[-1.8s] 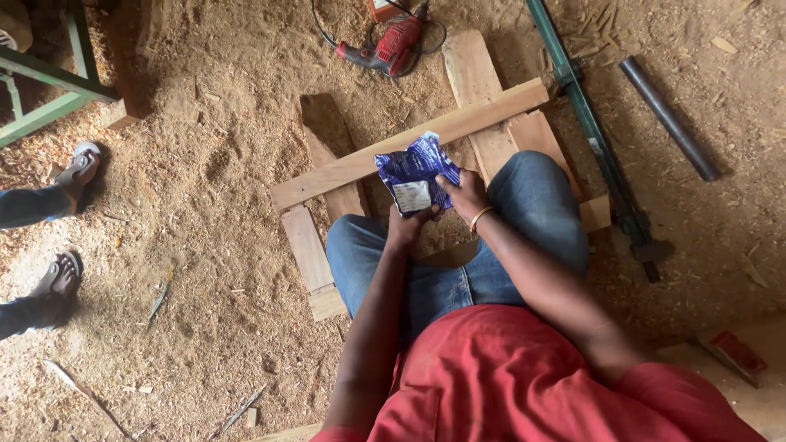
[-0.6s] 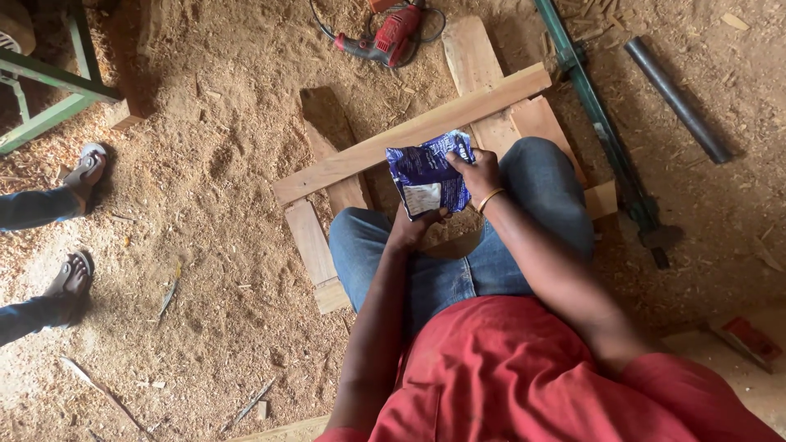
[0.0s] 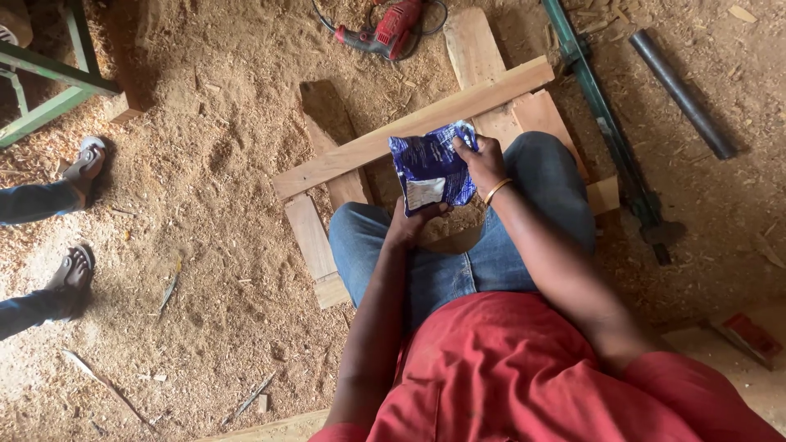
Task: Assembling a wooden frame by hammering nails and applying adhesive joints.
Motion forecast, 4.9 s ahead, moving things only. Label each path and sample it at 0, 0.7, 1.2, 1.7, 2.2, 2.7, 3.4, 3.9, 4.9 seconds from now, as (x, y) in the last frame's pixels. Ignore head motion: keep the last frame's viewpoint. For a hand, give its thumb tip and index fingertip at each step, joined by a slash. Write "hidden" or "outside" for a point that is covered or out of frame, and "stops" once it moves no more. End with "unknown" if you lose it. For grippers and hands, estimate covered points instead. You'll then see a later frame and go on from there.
blue and white glue pouch: (432, 167) (421, 167) (426, 163) (424, 173) (417, 160) (428, 172) (395, 186) (409, 189) (412, 153)
left hand: (444, 207)/(441, 195) (420, 192)/(421, 189) (406, 181)/(414, 181) (406, 185)/(398, 177) (403, 181)/(394, 169) (414, 185)/(418, 177) (386, 181)/(405, 176) (406, 185)/(404, 173) (429, 200)/(427, 183)
right hand: (453, 142)/(452, 144) (423, 194)/(423, 156) (443, 172)/(450, 141) (445, 170)/(458, 152) (431, 172)/(439, 136) (443, 180)/(450, 167) (420, 210)/(401, 205) (423, 189)/(419, 187) (417, 194)/(418, 179)

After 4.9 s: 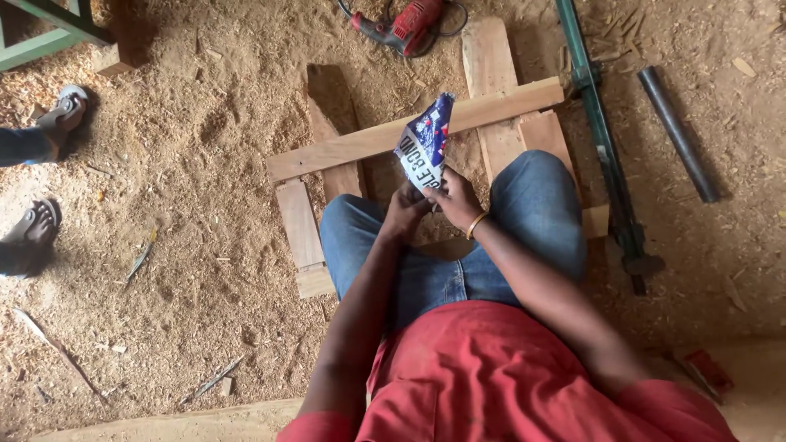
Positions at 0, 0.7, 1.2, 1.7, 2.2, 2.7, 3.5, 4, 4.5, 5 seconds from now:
blue and white glue pouch: (425, 147) (424, 150) (432, 150) (429, 153) (421, 156) (429, 156) (443, 162) (439, 162) (443, 166) (432, 172)
left hand: (435, 197)/(435, 180) (433, 205)/(429, 179) (437, 205)/(432, 183) (435, 209)/(434, 187) (428, 194)/(434, 190) (438, 207)/(439, 196) (448, 210)/(445, 211) (448, 210)/(447, 215) (447, 212)/(446, 217) (414, 186)/(409, 170)
right hand: (424, 190)/(426, 175) (424, 200)/(423, 176) (424, 184)/(425, 180) (426, 190)/(426, 175) (425, 195)/(426, 179) (429, 195)/(431, 186) (438, 181)/(436, 177) (442, 169)/(440, 164) (447, 158)/(445, 156) (434, 167)/(435, 163)

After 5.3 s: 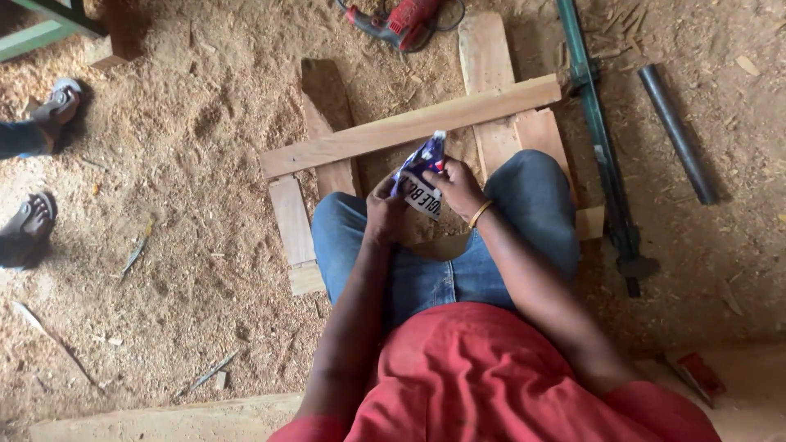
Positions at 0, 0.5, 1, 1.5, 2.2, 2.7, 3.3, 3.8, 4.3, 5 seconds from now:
blue and white glue pouch: (421, 176) (424, 172) (415, 164) (436, 155) (417, 168) (430, 171) (429, 179) (428, 182) (430, 178) (433, 188)
left hand: (407, 183)/(409, 172) (403, 182)/(401, 175) (394, 181)/(393, 174) (409, 185)/(408, 171) (428, 206)/(426, 201) (436, 213)/(433, 209) (408, 205)/(408, 192) (413, 201)/(412, 199) (422, 204)/(416, 206) (425, 211)/(421, 208)
right hand: (423, 175)/(422, 170) (422, 176)/(425, 166) (411, 198)/(416, 175) (423, 181)/(424, 158) (413, 198)/(414, 188) (422, 190)/(425, 190) (419, 193)/(422, 171) (412, 204)/(422, 192) (420, 192)/(431, 194) (418, 193)/(425, 190)

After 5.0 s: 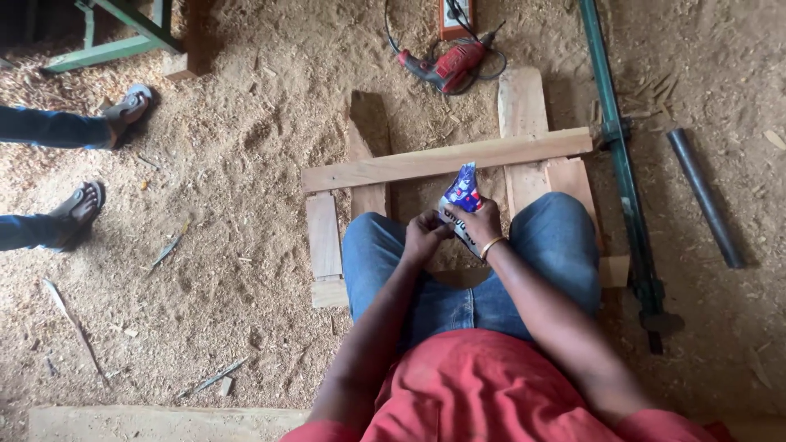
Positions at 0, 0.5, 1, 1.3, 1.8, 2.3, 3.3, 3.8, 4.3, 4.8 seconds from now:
blue and white glue pouch: (461, 204) (443, 211) (446, 211) (449, 212) (461, 222) (460, 228) (501, 204) (604, 156) (624, 148) (631, 141)
left hand: (450, 226)/(447, 222) (430, 208)/(431, 205) (432, 211)/(432, 211) (421, 210)/(425, 211) (445, 224)/(445, 220) (449, 222)/(445, 216) (477, 255)/(484, 238) (398, 228)/(387, 209) stops
right hand: (446, 206)/(453, 205) (431, 209)/(431, 206) (433, 210)/(441, 211) (440, 214)/(444, 209) (449, 215)/(457, 211) (449, 212)/(459, 202) (510, 185)/(499, 185) (588, 155)/(592, 138) (591, 161)/(586, 153) (601, 148)/(591, 145)

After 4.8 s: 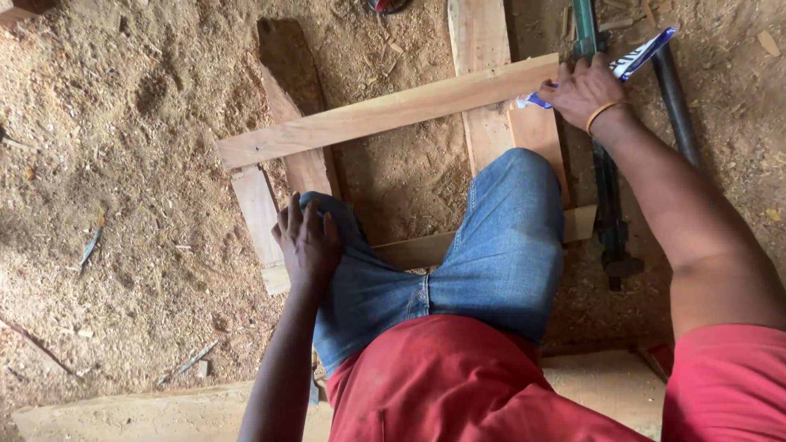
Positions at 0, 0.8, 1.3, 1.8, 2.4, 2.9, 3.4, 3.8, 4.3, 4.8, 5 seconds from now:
blue and white glue pouch: (594, 76) (598, 79) (590, 80) (589, 101) (615, 204) (616, 172) (627, 172) (638, 184) (615, 197) (574, 203) (601, 203)
left hand: (328, 217)/(312, 202) (330, 213)/(313, 197) (330, 210)/(314, 194) (334, 205)/(318, 190) (333, 193)/(321, 183) stops
right hand: (559, 86)/(549, 80) (569, 86)/(564, 82) (566, 85)/(558, 81) (579, 92)/(586, 82) (606, 205)/(597, 184) (584, 181)/(569, 176) (602, 188)/(600, 188) (614, 185)/(607, 180) (611, 192)/(588, 178) (568, 200)/(579, 197) (597, 190)/(608, 192)

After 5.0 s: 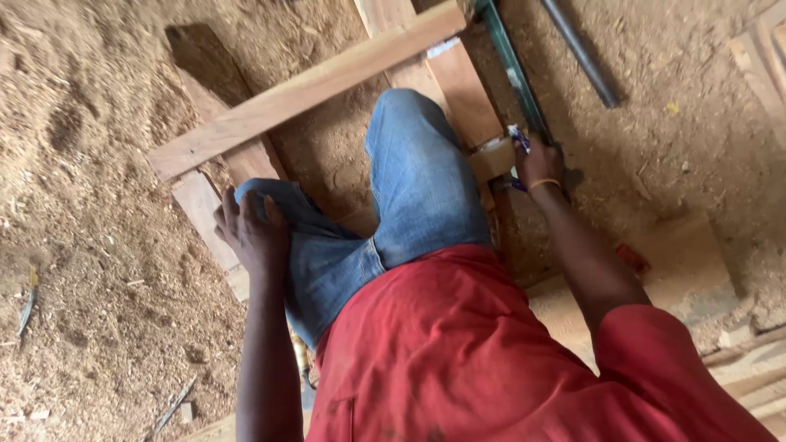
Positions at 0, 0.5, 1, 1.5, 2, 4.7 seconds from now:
blue and white glue pouch: (519, 156) (519, 108) (267, 143) (188, 165) (191, 164) (212, 190)
left hand: (269, 200)/(255, 192) (197, 217)/(185, 210) (278, 198)/(246, 201) (290, 214)/(256, 208) (289, 217)/(254, 209) (280, 221)/(245, 214)
right hand: (513, 145)/(523, 144) (520, 73)/(507, 78) (233, 140)/(233, 127) (171, 178)/(168, 175) (166, 181)/(173, 177) (177, 190)/(191, 178)

